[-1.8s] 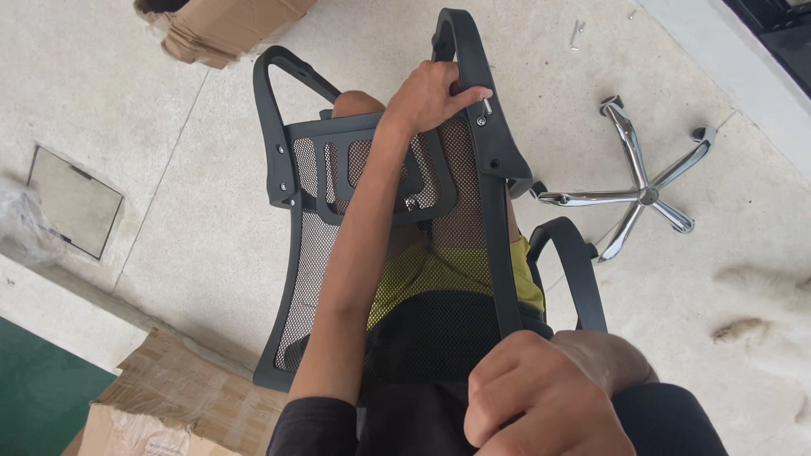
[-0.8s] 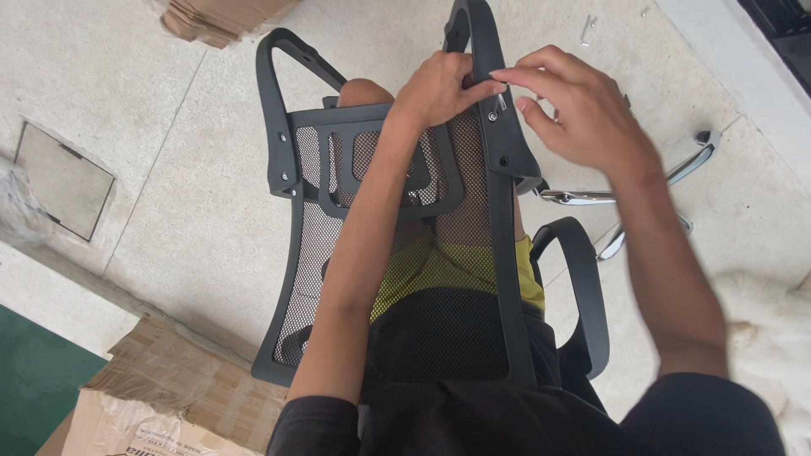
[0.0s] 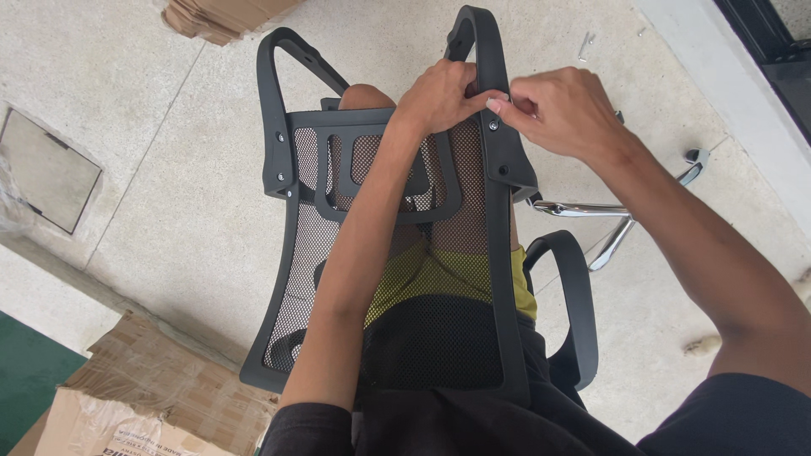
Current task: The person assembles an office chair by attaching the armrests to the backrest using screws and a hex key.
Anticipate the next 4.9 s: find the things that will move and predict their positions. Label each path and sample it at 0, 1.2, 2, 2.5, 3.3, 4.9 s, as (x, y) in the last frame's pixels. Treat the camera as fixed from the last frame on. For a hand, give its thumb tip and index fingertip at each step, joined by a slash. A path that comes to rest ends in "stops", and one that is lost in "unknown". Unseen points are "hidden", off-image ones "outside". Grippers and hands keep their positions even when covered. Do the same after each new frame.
small silver hex key: (504, 108) (503, 112) (508, 117) (521, 109) (517, 122) hidden
left hand: (501, 94)/(459, 99) (499, 96)/(466, 102) (500, 96)/(473, 107) (498, 93)/(469, 101) (497, 100)/(470, 108) outside
right hand: (498, 101)/(534, 120) (495, 105)/(510, 127) (505, 134)/(497, 117) (494, 117)/(491, 104) (510, 120)/(521, 128) (501, 109)/(512, 136)

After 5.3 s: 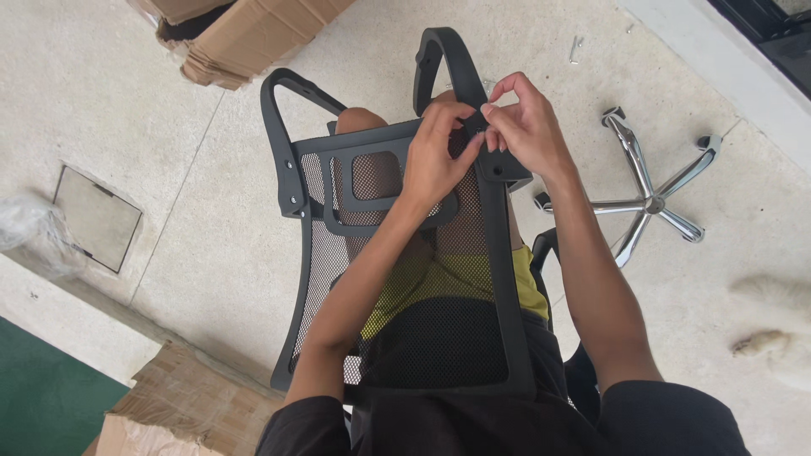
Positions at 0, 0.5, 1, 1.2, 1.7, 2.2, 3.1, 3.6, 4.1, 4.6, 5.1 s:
small silver hex key: (489, 124) (490, 130) (476, 133) (469, 123) (492, 124) (497, 125) (489, 129) (483, 127) stops
left hand: (481, 133)/(477, 114) (481, 128)/(481, 123) (480, 127)/(478, 130) (467, 120)/(468, 103) (484, 96)/(453, 100) (486, 98)/(455, 97) (481, 101)/(452, 100) (477, 102)/(452, 103) stops
right hand: (485, 109)/(490, 111) (493, 125)/(512, 140) (481, 138)/(477, 131) (476, 123)/(495, 116) (495, 112)/(494, 142) (494, 130)/(502, 119) (492, 130)/(475, 129) (483, 135)/(474, 129) (474, 116)/(493, 125) (487, 113)/(484, 123) (484, 126)/(474, 121)

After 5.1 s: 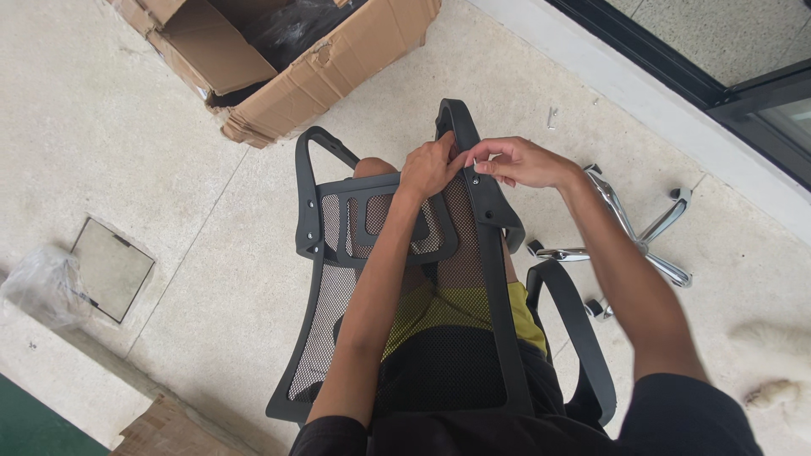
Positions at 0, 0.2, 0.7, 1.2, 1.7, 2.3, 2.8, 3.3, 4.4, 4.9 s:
right hand: (475, 168)/(466, 165) (482, 170)/(482, 161) (478, 162)/(492, 161) (474, 163)/(493, 181) (477, 160)/(499, 175) (476, 164)/(496, 187) (478, 158)/(473, 157) (481, 175)/(477, 173) (482, 154)/(490, 181) (490, 163)/(498, 154)

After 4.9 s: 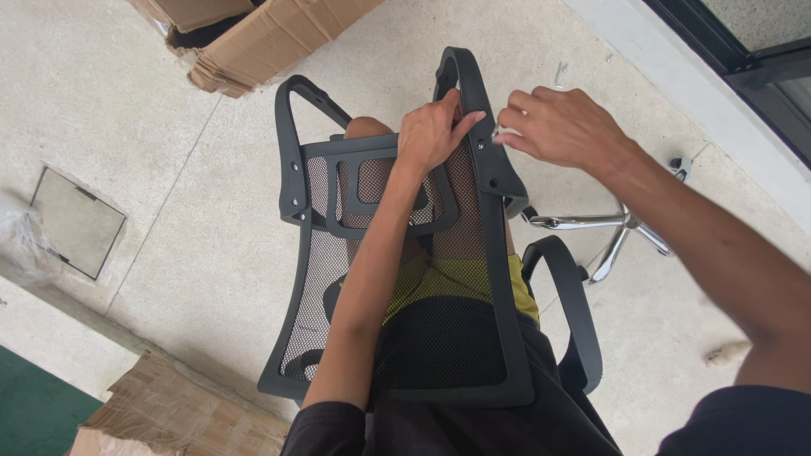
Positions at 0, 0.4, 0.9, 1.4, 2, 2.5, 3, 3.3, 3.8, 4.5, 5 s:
black mesh chair backrest: (399, 266) (398, 266) (397, 265) (398, 263) (392, 269) (394, 268) (402, 164) (413, 117) (404, 114) (412, 206) (401, 208)
black plastic armrest: (474, 95) (472, 94) (470, 93) (473, 93) (449, 100) (373, 124) (434, 71) (477, 45) (458, 55) (468, 65) (407, 86)
small silver hex key: (494, 133) (486, 131) (487, 131) (488, 134) (520, 90) hidden hidden hidden hidden hidden hidden
silver screw: (482, 144) (479, 146) (479, 146) (479, 146) (465, 136) stops
silver screw: hidden hidden hidden hidden hidden hidden hidden hidden hidden (553, 58) (509, 97)
left hand: (479, 116)/(456, 117) (477, 114)/(451, 113) (478, 112)/(451, 112) (479, 115)/(456, 115) (464, 126)/(432, 118) (395, 152)/(351, 134) (459, 106)/(423, 85) (495, 71)/(461, 59) (478, 77)/(441, 71) (470, 97)/(451, 93) (421, 111)/(398, 115)
right hand: (500, 134)/(509, 124) (488, 141)/(508, 108) (488, 134)/(511, 119) (484, 130)/(508, 143) (524, 84)/(531, 114) (495, 118)/(498, 125) (479, 117)/(486, 114) (478, 112)/(485, 108) (473, 124)/(478, 123) (548, 93)/(538, 83) (500, 126)/(501, 121)

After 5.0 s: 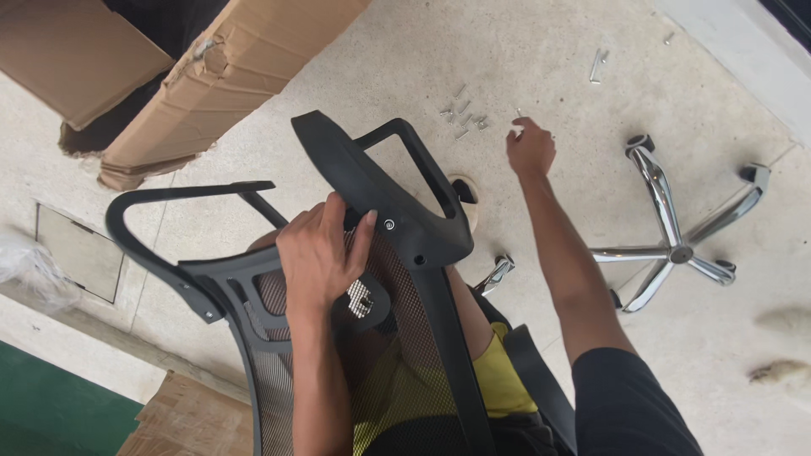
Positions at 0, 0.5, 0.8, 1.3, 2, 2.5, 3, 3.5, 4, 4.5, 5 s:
black mesh chair backrest: (348, 367) (329, 281) (324, 276) (345, 348) (377, 367) (372, 384) (372, 366) (376, 364) (378, 364) (372, 358) (371, 359)
black plastic armrest: (355, 180) (333, 144) (354, 131) (408, 146) (440, 188) (432, 203) (432, 180) (424, 184) stops
small silver hex key: hidden hidden hidden hidden hidden (517, 276) (510, 253) (498, 274) (466, 280) (456, 285) (464, 283)
silver screw: (518, 114) (472, 62) (472, 62) hidden hidden hidden hidden hidden hidden hidden hidden
silver screw: hidden (480, 125) (476, 124) (460, 252) (477, 281) (472, 275) (468, 257) (462, 274) stops
left hand: (375, 216)/(347, 220) (358, 178)/(332, 194) (373, 166)/(346, 176) (422, 203)/(385, 163) (458, 265)/(420, 211) (459, 262)/(402, 217) (457, 276)/(469, 250) (468, 285)/(478, 254) (470, 282)/(469, 257) stops
right hand: (512, 133)/(513, 125) (486, 126)/(490, 130) (469, 120)/(472, 126) (472, 255)/(471, 257) (483, 284)/(496, 282) (469, 280)/(498, 254) (469, 263)/(499, 243) (514, 265)/(491, 240) (459, 277)/(457, 268) (453, 280)/(451, 282) (461, 273)/(456, 279)

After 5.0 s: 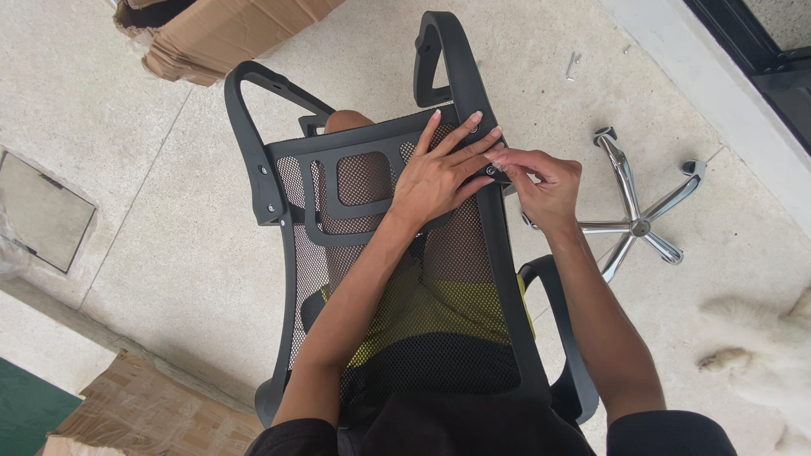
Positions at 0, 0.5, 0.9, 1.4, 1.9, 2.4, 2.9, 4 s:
black mesh chair backrest: (395, 260) (399, 261) (407, 266) stops
small silver hex key: (498, 165) (502, 182) (510, 181) (514, 171) (519, 175) (501, 163) (506, 165) (512, 178)
silver screw: (490, 170) (485, 178) (500, 181) (504, 173) (508, 178) hidden hidden hidden
left hand: (494, 178)/(501, 151) (494, 179)/(501, 151) (504, 176)/(503, 172) stops
right hand: (494, 158)/(493, 157) (492, 171)/(491, 171) (508, 181)/(512, 174) (513, 162)/(514, 192) (524, 183)/(503, 168) (498, 174)/(504, 166) (512, 166)/(494, 160) (510, 182)/(503, 171)

